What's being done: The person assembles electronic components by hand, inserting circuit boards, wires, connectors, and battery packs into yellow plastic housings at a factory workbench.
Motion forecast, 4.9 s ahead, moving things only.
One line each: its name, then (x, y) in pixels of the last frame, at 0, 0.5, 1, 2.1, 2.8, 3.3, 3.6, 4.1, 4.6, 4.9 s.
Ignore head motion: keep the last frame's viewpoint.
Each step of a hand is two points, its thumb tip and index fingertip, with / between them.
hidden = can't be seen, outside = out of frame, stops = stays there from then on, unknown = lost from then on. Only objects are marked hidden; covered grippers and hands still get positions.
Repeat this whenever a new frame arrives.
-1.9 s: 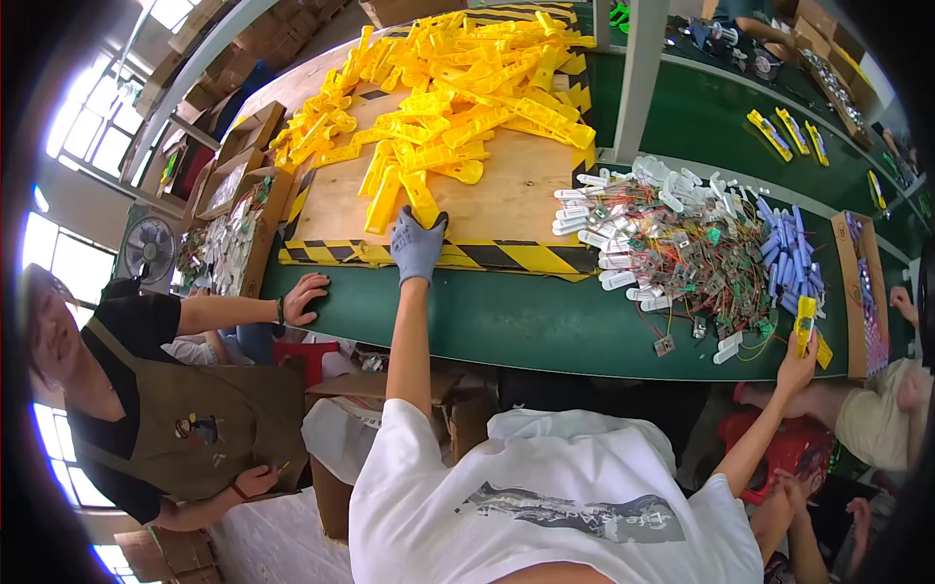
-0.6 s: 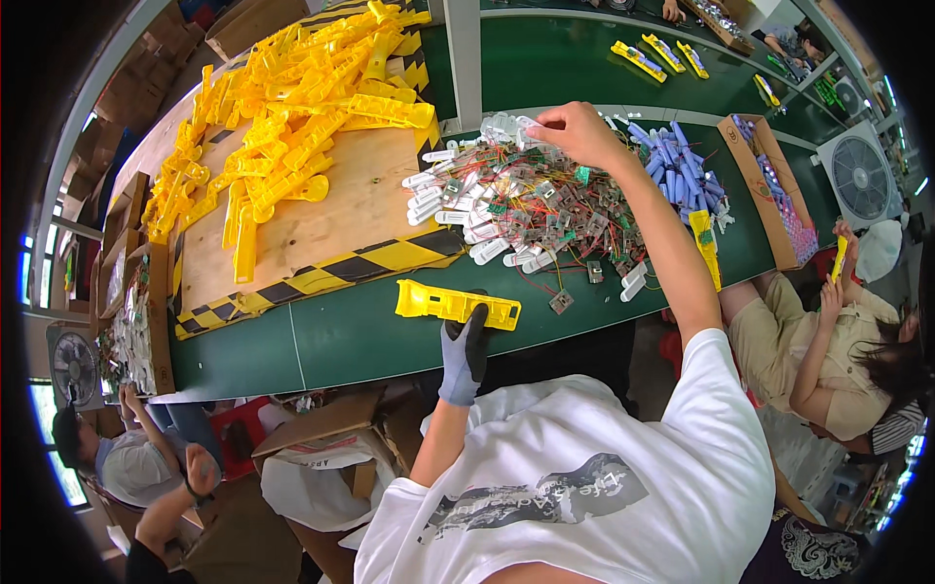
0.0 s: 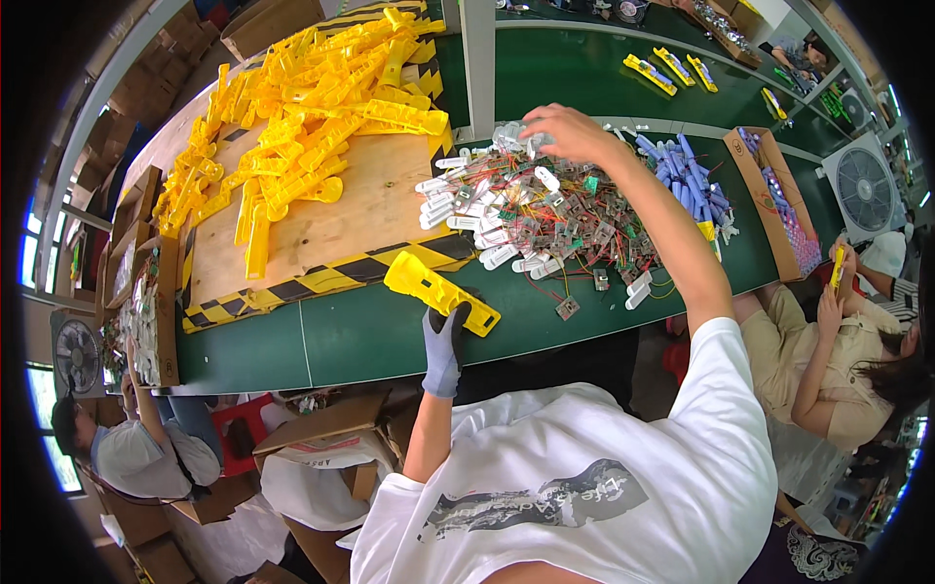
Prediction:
yellow plastic housing: (441, 293) (422, 297) (414, 288) (434, 310) (449, 297) (451, 287) (417, 290) (448, 299) (398, 327) (389, 334)
wired circuit board with white module: (508, 139) (631, 92) (526, 286) (510, 306) (518, 300) (522, 314) (502, 339) (516, 344) (517, 343) (501, 346)
tangled bundle of wired circuit boards: (529, 212) (529, 212) (529, 212) (529, 212) (529, 212) (529, 212) (529, 212) (517, 194) (401, 133) (311, 226)
left hand: (459, 306)/(454, 293) (440, 302)/(436, 287) (440, 294)/(413, 274) (478, 304)/(465, 278) (488, 299)/(485, 278) (482, 296)/(480, 278) (442, 306)/(428, 287) (470, 322)/(447, 297) (427, 336)/(399, 321) (415, 343)/(385, 327)
right hand: (539, 145)/(524, 135) (668, 26)/outside (526, 291)/(535, 260) (492, 339)/(499, 281) (510, 329)/(514, 272) (511, 318)/(511, 279) (582, 243)/(582, 171) (562, 213)/(563, 176) (441, 109)/(435, 68) (334, 225)/(323, 187)

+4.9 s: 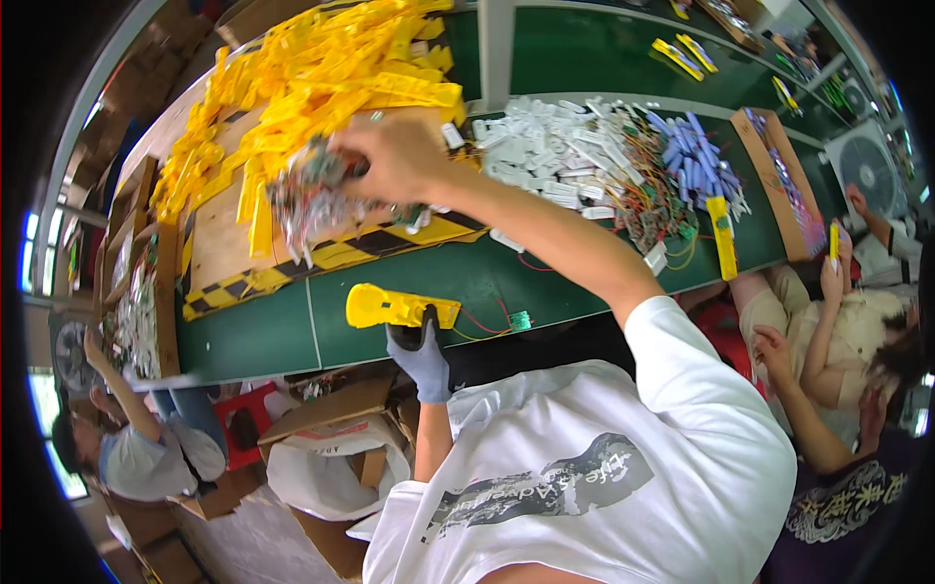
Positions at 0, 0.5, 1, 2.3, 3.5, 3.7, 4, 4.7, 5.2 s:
yellow plastic housing: (402, 308) (397, 308) (397, 309) (386, 298) (354, 210) (482, 269) (497, 288) (492, 271) (507, 274)
wired circuit board with white module: (519, 320) (513, 324) (512, 326) (500, 327) (530, 270) (516, 274) (520, 292) (525, 274) (511, 257)
tangled bundle of wired circuit boards: (324, 193) (379, 208) stops
small bunch of wired circuit boards: (643, 182) (628, 186) (617, 189) (412, 180) hidden hidden hidden hidden hidden
left hand: (429, 317)/(398, 302) (419, 318)/(390, 301) (420, 319)/(395, 302) (408, 307)/(383, 290) (402, 227)/(381, 194) (474, 296)/(464, 256) (521, 317)/(505, 294) (508, 288)/(503, 271) (491, 266)/(511, 262)
right hand: (348, 192)/(338, 154) (607, 187)/(617, 130) (642, 189)/(651, 176) (457, 191)/(446, 151) (541, 291)/(540, 291) (521, 279)/(525, 287) (546, 290)/(530, 310) (537, 275)/(535, 271) (526, 254)/(524, 251)

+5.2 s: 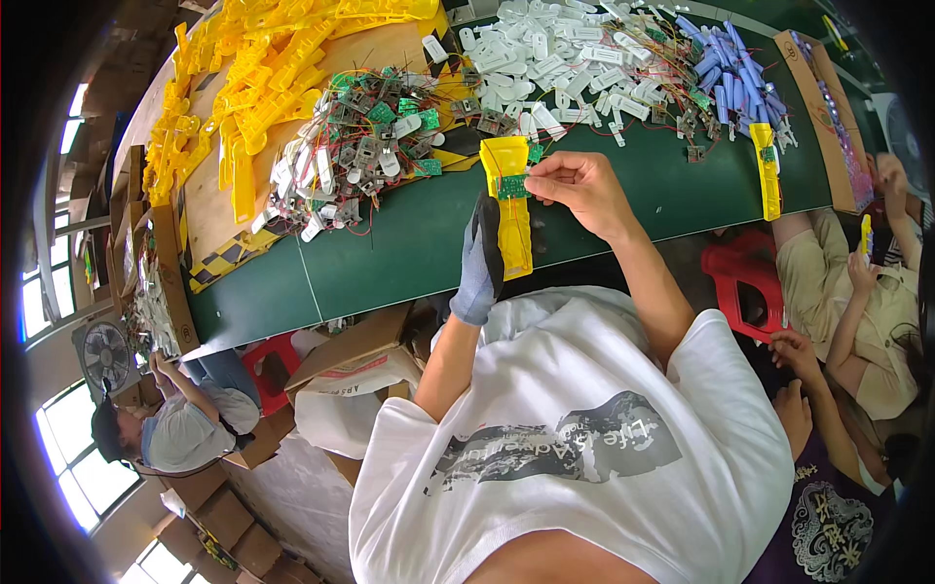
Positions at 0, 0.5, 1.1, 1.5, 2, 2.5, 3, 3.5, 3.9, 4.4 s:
yellow plastic housing: (510, 206) (516, 207) (504, 204) (514, 189) (518, 192) (495, 181) (512, 224) (496, 219) (490, 216) (498, 222)
wired circuit board with white module: (513, 187) (516, 187) (515, 179) (517, 165) (517, 172) (475, 176) (473, 190) (471, 205) (484, 201) (488, 201)
left hand: (490, 199)/(516, 190) (496, 196)/(522, 191) (494, 198)/(498, 190) (493, 185)/(499, 170) (502, 186)/(513, 175) (479, 194)/(478, 169) (536, 244)/(531, 205) (508, 226)/(443, 189) (507, 219)/(460, 173) (488, 202)/(474, 183)
right hand: (531, 182)/(529, 178) (533, 186)/(534, 181) (521, 187)/(524, 184) (536, 168)/(542, 176) (531, 167)/(538, 179) (544, 202)/(551, 177) (556, 243)/(554, 210) (534, 265)/(551, 237) (643, 123)/(646, 119) (560, 11)/(559, 3)

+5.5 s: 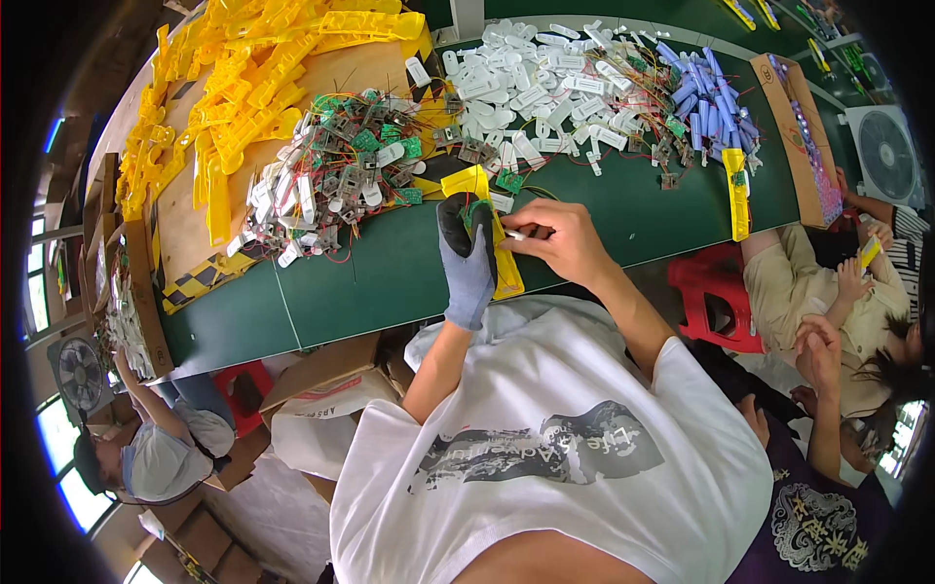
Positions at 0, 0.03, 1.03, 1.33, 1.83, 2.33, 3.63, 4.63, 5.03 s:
yellow plastic housing: (491, 234) (492, 236) (490, 238) (491, 236) (489, 236) (493, 236) (497, 217) (758, 182) (764, 190)
wired circuit board with white module: (479, 212) (480, 214) (482, 217) (482, 216) (484, 213) hidden hidden (758, 187) (764, 184)
small white plastic piece: (514, 234) (518, 230) (530, 218) (537, 222) (532, 228) (529, 210) (512, 219) hidden hidden
left hand: (484, 214)/(471, 196) (486, 215)/(472, 197) (494, 214)/(485, 199) (496, 213)/(486, 197) (492, 214)/(486, 200) (500, 215)/(493, 201) (497, 235)/(496, 210) (473, 267)/(476, 238) (250, 118)/(239, 104)
right hand: (514, 232)/(515, 222) (512, 234)/(514, 224) (524, 221)/(524, 221) (525, 210)/(524, 217) (527, 226)/(528, 228) (519, 222)/(518, 211) (519, 240)/(515, 199) (751, 194)/(761, 188) (756, 193)/(761, 188)

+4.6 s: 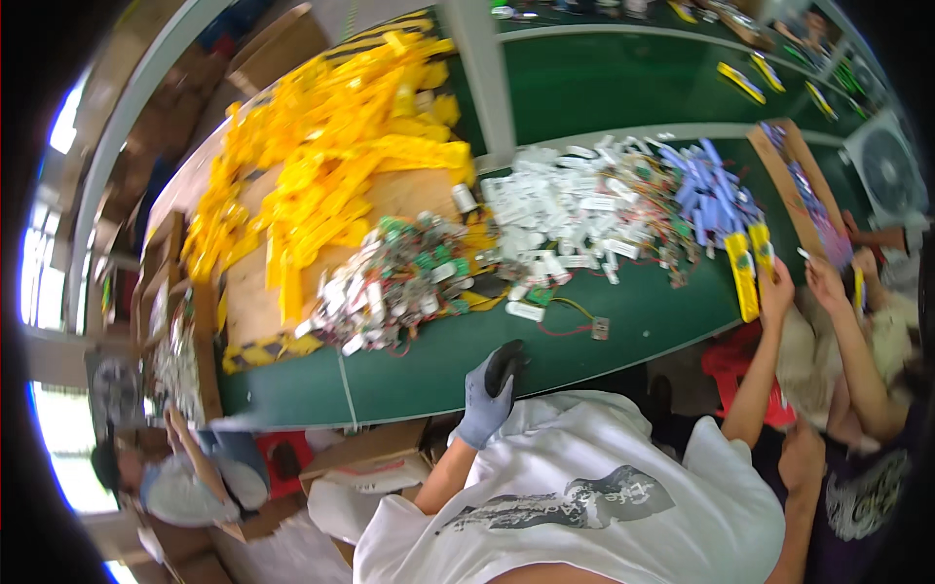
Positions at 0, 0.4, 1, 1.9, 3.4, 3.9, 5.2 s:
yellow plastic housing: hidden hidden hidden (476, 353) (429, 304) (432, 300) (393, 230)
wired circuit board with white module: (463, 197) (463, 197) (463, 197) (457, 199) (498, 299) (480, 273) (492, 261)
left hand: (508, 365)/(511, 341) (325, 230)/(315, 216) (333, 223)/(343, 209) (495, 366)/(470, 339) (449, 306)/(433, 294) (456, 293)/(447, 269) (419, 232)/(392, 220)
right hand: (759, 264)/(768, 255) (758, 264)/(763, 256) (529, 284)/(525, 248) (458, 203)/(476, 196) (501, 300)/(498, 276) (497, 302)/(495, 273) (512, 282)/(507, 251)

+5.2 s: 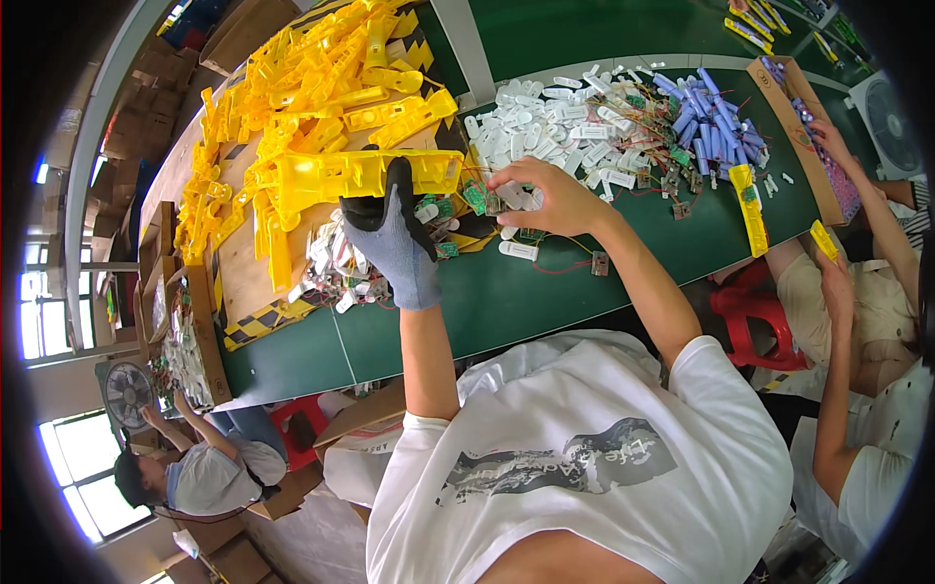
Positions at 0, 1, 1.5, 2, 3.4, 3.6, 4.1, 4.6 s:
yellow plastic housing: (370, 174) (359, 211) (336, 227) (377, 205) (514, 227) (515, 231) stops
wired circuit board with white module: (482, 199) (483, 230) (544, 228) (549, 202) (520, 195) (521, 199) (528, 207) (513, 214)
left hand: (397, 172)/(369, 164) (391, 207)/(355, 197) (356, 221)/(333, 210) (403, 211)/(358, 201) (507, 210)/(518, 209) (506, 210)/(517, 213) (482, 217)/(487, 185) (486, 219)/(498, 192)
right hand: (504, 218)/(497, 187) (537, 210)/(534, 153) (531, 245)/(541, 206) (554, 191)/(568, 178) (530, 205)/(539, 196) (537, 207)/(547, 199) (541, 208)/(544, 198) (525, 213)/(529, 207)

